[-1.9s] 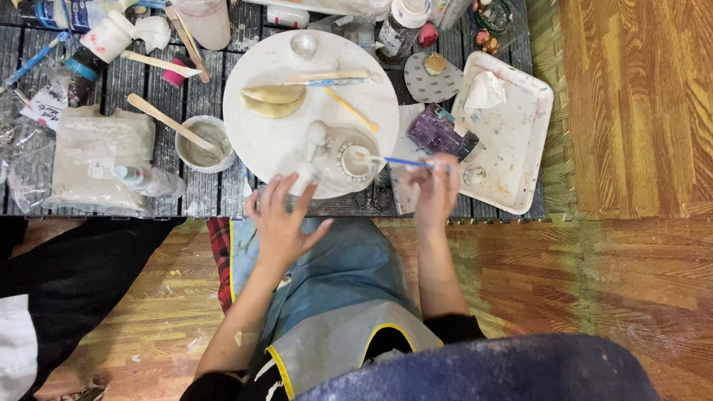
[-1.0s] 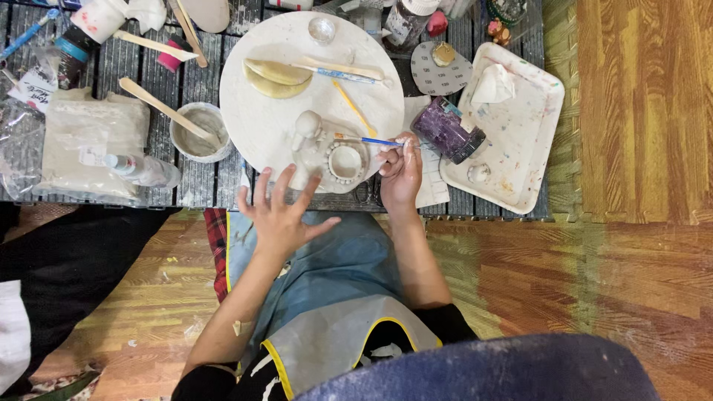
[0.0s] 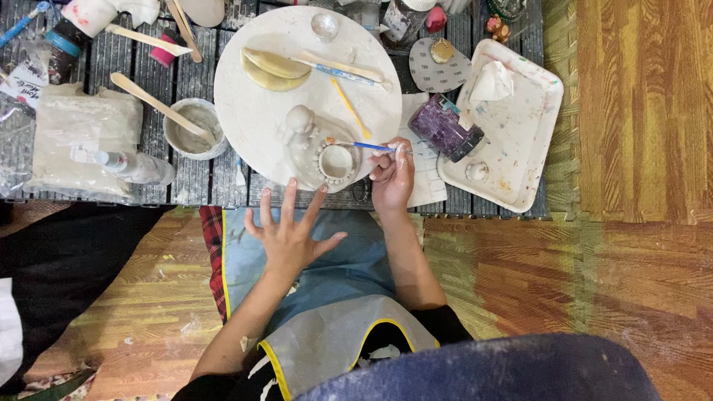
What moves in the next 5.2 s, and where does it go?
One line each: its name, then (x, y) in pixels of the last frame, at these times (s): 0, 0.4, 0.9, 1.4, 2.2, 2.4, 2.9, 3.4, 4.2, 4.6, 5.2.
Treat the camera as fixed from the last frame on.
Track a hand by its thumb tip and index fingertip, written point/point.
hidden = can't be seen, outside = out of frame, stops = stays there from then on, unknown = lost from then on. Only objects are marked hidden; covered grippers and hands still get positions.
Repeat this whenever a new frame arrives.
blue paintbrush: (373, 146) (368, 149) (375, 139) (379, 184) (380, 196) (383, 193) (366, 186) (360, 198) (280, 129) (246, 162) (246, 162)
round white turntable: (309, 99) (307, 97) (307, 98) (307, 97) (302, 100) (303, 100) (298, 98) (297, 98) (291, 98) stops
left hand: (348, 230)/(323, 190) (347, 228)/(319, 190) (348, 227)/(328, 191) (304, 211)/(278, 185) (308, 211)/(287, 188) (309, 212)/(287, 188) (321, 218)/(307, 193) (321, 221)/(306, 193) (284, 200)/(240, 172) (274, 205)/(244, 180) (220, 195)/(208, 199)
right hand: (406, 146)/(392, 145) (402, 149)/(389, 146) (401, 145)/(394, 140) (406, 184)/(404, 183) (409, 194)/(407, 195) (410, 190)/(408, 192) (400, 182)/(401, 180) (400, 188)/(403, 187) (384, 134)/(362, 115) (383, 145)/(369, 131) (385, 144)/(385, 135)

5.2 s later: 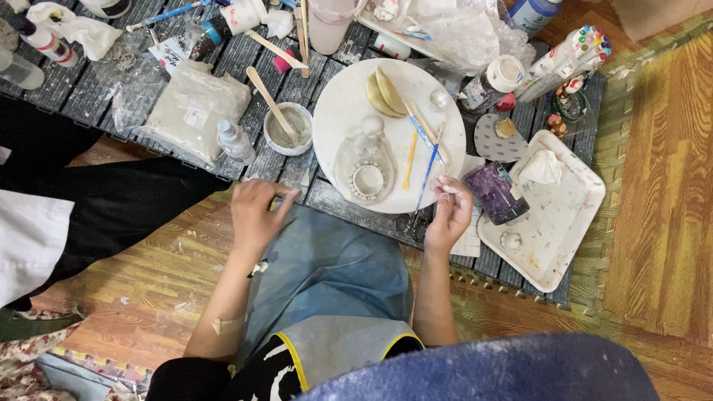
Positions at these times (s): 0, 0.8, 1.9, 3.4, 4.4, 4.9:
small bit of clay: hidden hidden hidden (320, 201) (352, 225) (351, 221)
left hand: (295, 192)/(285, 192) (217, 164)/(209, 163) (238, 79)/(231, 79) (320, 210)/(322, 196) (349, 230)/(351, 215) (350, 225)/(348, 211)
right hand: (444, 195)/(447, 188) (466, 208)/(472, 202) (452, 206)/(455, 201) (439, 140)/(452, 125) (354, 227)/(352, 223) (358, 224)/(351, 208)

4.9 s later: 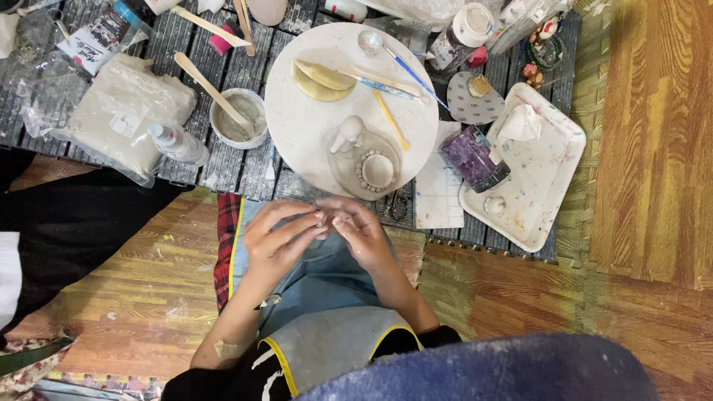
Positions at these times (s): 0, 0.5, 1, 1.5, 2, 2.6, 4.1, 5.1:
blue paintbrush: (411, 74) (411, 74) (440, 67) (312, 227) (303, 222) (299, 218) (447, 186) (447, 186)
small bit of clay: (325, 223) (308, 227) (290, 211) (274, 193) (276, 200) (214, 189) hidden (328, 197)
left hand: (324, 229)/(318, 216) (309, 229)/(303, 224) (292, 210)/(290, 204) (272, 202)/(275, 186) (280, 203)/(275, 189) (223, 189)/(228, 182) (316, 197)/(320, 178) (325, 207)/(327, 194)
right hand: (336, 222)/(326, 207) (420, 137)/(420, 131) (444, 80)/(451, 78) (331, 230)/(329, 221) (325, 227)/(323, 218) (327, 221)/(324, 212) (348, 194)/(350, 180) (331, 206)/(333, 190)

